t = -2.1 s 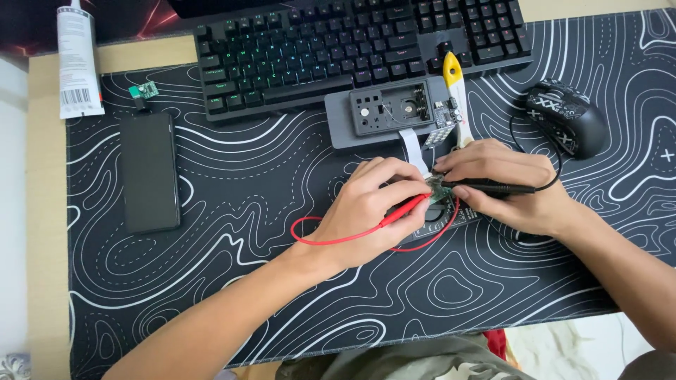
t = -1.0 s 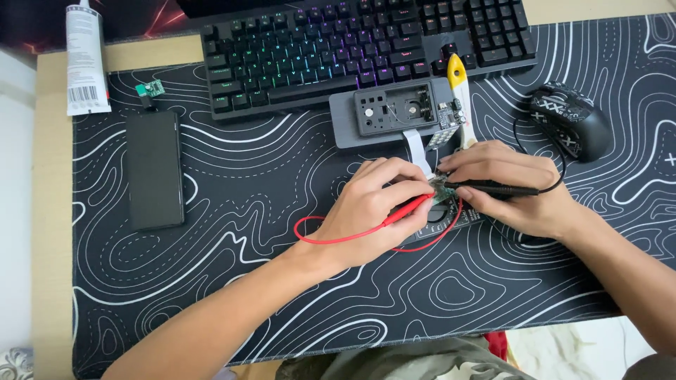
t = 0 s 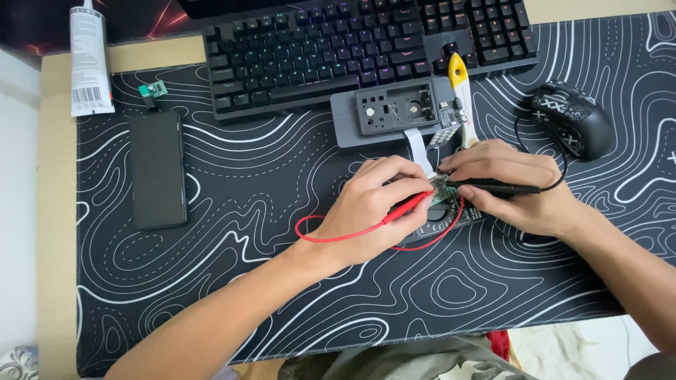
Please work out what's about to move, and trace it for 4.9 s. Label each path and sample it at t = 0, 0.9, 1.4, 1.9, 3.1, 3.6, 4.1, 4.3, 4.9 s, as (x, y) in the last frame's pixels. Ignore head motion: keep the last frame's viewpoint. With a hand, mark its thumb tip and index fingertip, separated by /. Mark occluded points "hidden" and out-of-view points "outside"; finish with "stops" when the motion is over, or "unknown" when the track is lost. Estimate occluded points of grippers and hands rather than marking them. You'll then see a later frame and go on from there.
black multimeter probe: (497, 187) (495, 188) (494, 189) (496, 183) (574, 135) (581, 111) stops
right hand: (460, 193)/(451, 180) (459, 194)/(450, 181) (459, 195)/(449, 179) (456, 181)/(448, 176) (539, 115)/(525, 102) (546, 118)/(552, 93) (546, 116)/(552, 92) (546, 115)/(552, 92) (537, 116)/(549, 90)

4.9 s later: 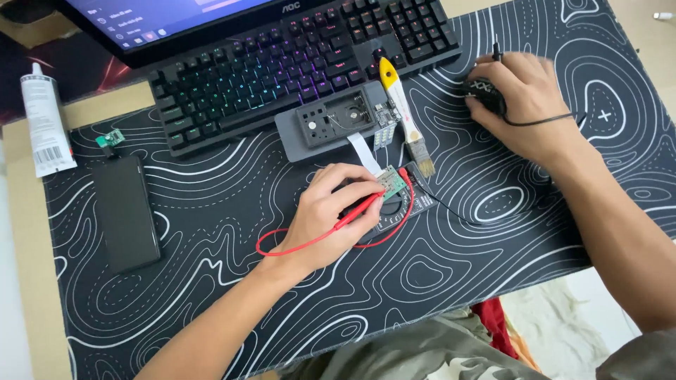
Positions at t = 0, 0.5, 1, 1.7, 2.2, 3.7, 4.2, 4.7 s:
red multimeter probe: (358, 210) (358, 212) (357, 210) (355, 210) (353, 212) (345, 216) (353, 215) (354, 214)
black multimeter probe: (501, 90) (443, 156) (446, 170) (438, 163) (443, 155) (429, 179) (448, 163) (445, 163)
right hand: (468, 102)/(473, 77) (414, 160)/(411, 150) (418, 166)/(407, 154) (405, 180)/(403, 170) (410, 169)/(400, 162) (400, 199)/(388, 165) (424, 163)/(402, 147) (408, 170)/(400, 168)

